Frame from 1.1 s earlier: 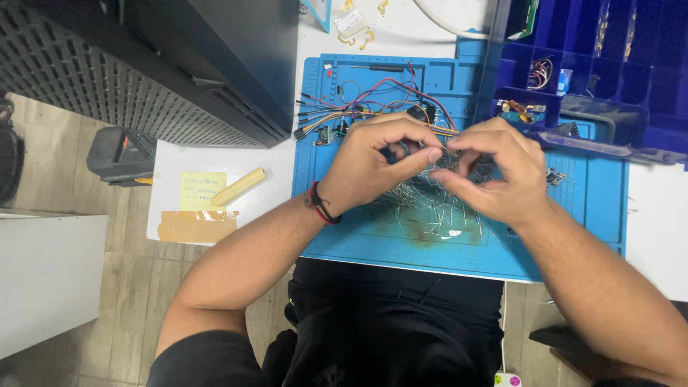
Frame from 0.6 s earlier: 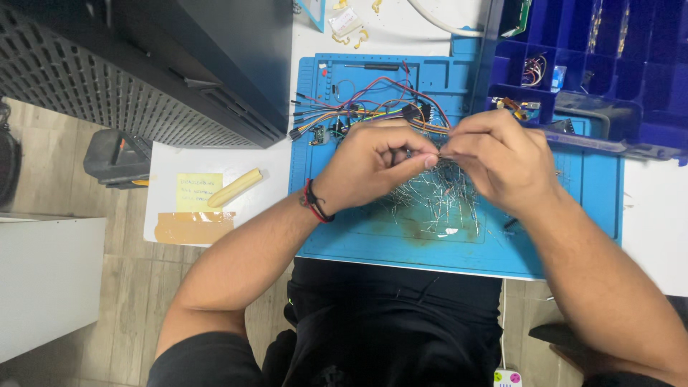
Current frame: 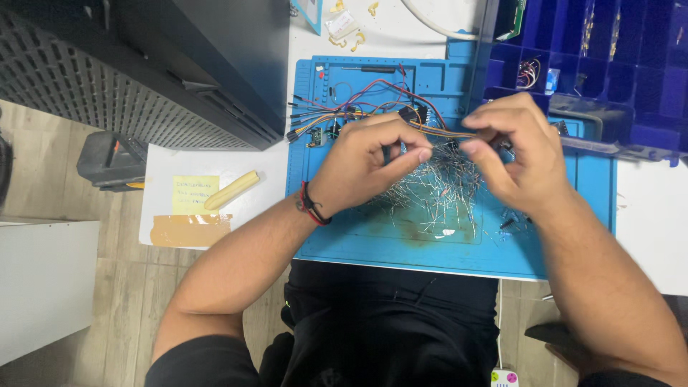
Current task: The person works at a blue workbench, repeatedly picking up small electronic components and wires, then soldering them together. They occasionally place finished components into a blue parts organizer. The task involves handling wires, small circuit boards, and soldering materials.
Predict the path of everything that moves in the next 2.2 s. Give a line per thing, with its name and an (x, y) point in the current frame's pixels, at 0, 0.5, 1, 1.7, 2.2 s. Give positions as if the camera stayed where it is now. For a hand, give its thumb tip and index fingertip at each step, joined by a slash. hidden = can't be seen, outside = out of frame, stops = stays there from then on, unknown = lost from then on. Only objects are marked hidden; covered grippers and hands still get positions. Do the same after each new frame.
small component with thin wire leads: (436, 148) (438, 163) stops
right hand: (465, 140)/(472, 123) (442, 156)/(437, 159) stops

